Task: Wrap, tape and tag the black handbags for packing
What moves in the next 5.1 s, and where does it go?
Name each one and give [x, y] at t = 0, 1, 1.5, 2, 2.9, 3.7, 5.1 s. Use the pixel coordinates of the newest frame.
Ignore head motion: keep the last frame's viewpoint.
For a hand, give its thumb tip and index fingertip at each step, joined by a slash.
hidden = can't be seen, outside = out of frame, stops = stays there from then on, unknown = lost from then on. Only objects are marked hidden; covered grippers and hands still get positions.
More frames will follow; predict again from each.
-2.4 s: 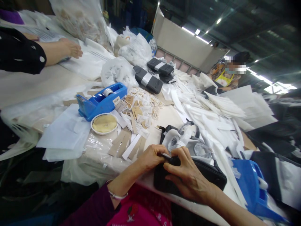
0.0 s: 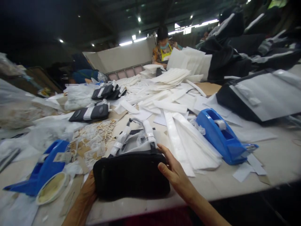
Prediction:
black handbag with wrapped handles: [132, 171] [121, 175] [124, 176] [123, 175] [121, 176] [127, 174] [127, 176]
right hand: [159, 164]/[159, 148] [142, 155]/[146, 155] [142, 154]/[143, 146] [148, 153]/[149, 155] [148, 169]/[153, 155] [146, 160]/[151, 154] [147, 164]/[150, 151]

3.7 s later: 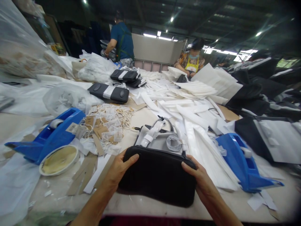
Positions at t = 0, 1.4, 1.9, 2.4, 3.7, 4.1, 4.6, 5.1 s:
black handbag with wrapped handles: [158, 171] [161, 173] [160, 174] [160, 174] [160, 177] [160, 175] stops
left hand: [139, 154]/[139, 151] [139, 163]/[134, 152] [139, 164]/[137, 157] [139, 160]/[135, 155] [149, 145]/[146, 139] [148, 143]/[147, 139] [148, 142]/[149, 136] [149, 137]/[148, 131]
right hand: [183, 163]/[181, 158] [190, 169]/[185, 155] [188, 166]/[189, 169] [180, 161]/[182, 167] [151, 163]/[150, 159] [150, 163]/[150, 159] [151, 163]/[151, 159] [151, 162]/[149, 156]

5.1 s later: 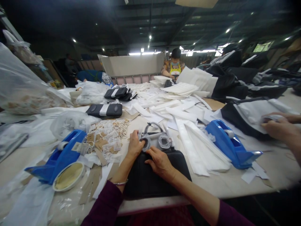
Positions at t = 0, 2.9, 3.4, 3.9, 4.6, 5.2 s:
black handbag with wrapped handles: [157, 169] [158, 161] [155, 150] [154, 149] [161, 167] [163, 165]
folded white foam strip: hidden hidden hidden hidden [212, 136] [206, 155]
right hand: [148, 161]/[145, 156] [146, 131]/[136, 133] [135, 113]/[132, 111] [131, 103]/[133, 102] [234, 157]/[230, 152] [242, 171]/[230, 161]

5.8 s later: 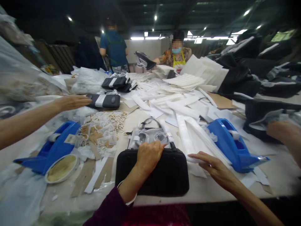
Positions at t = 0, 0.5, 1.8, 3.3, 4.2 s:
left hand: [165, 145]/[159, 148] [166, 145]/[160, 148] [153, 146]/[156, 148] [153, 126]/[155, 127] [153, 125]/[154, 127]
right hand: [198, 162]/[189, 157] [179, 156]/[176, 161] [157, 148]/[154, 142] unknown

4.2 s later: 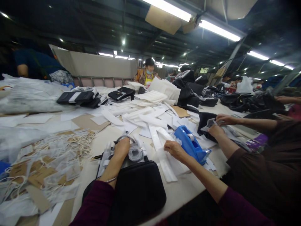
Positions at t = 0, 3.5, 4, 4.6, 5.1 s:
black handbag with wrapped handles: [128, 187] [130, 186] [133, 188] [130, 192] [126, 199]
thin translucent white wrapping strip: [166, 139] hidden hidden [131, 141] [117, 142]
left hand: [127, 142]/[129, 144] [121, 142]/[121, 145] [117, 140]/[117, 143] [124, 137]/[122, 141] [107, 132]/[113, 138]

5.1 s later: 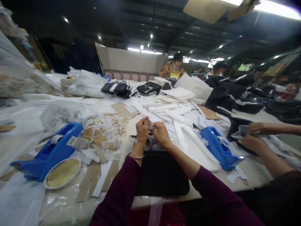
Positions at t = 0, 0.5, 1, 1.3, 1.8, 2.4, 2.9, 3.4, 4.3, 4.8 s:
thin translucent white wrapping strip: [151, 127] [157, 129] [157, 135] [154, 147] [153, 158] [152, 162] [154, 165] [154, 176] [153, 185] [154, 184]
left hand: [147, 117]/[150, 123] [151, 135]/[157, 131] [151, 137]/[155, 134] [149, 137]/[154, 133] [150, 137]/[155, 135] [152, 137]/[154, 138] [153, 139]/[156, 143] [152, 170]/[160, 162] [154, 184]/[162, 170] [155, 185]/[162, 169]
right hand: [153, 130]/[152, 130] [154, 130]/[156, 128] [156, 136]/[153, 138] [158, 150]/[151, 152] [153, 170]/[149, 172] [152, 180]/[147, 176] [151, 192]/[147, 181] [173, 215]/[162, 203] outside outside

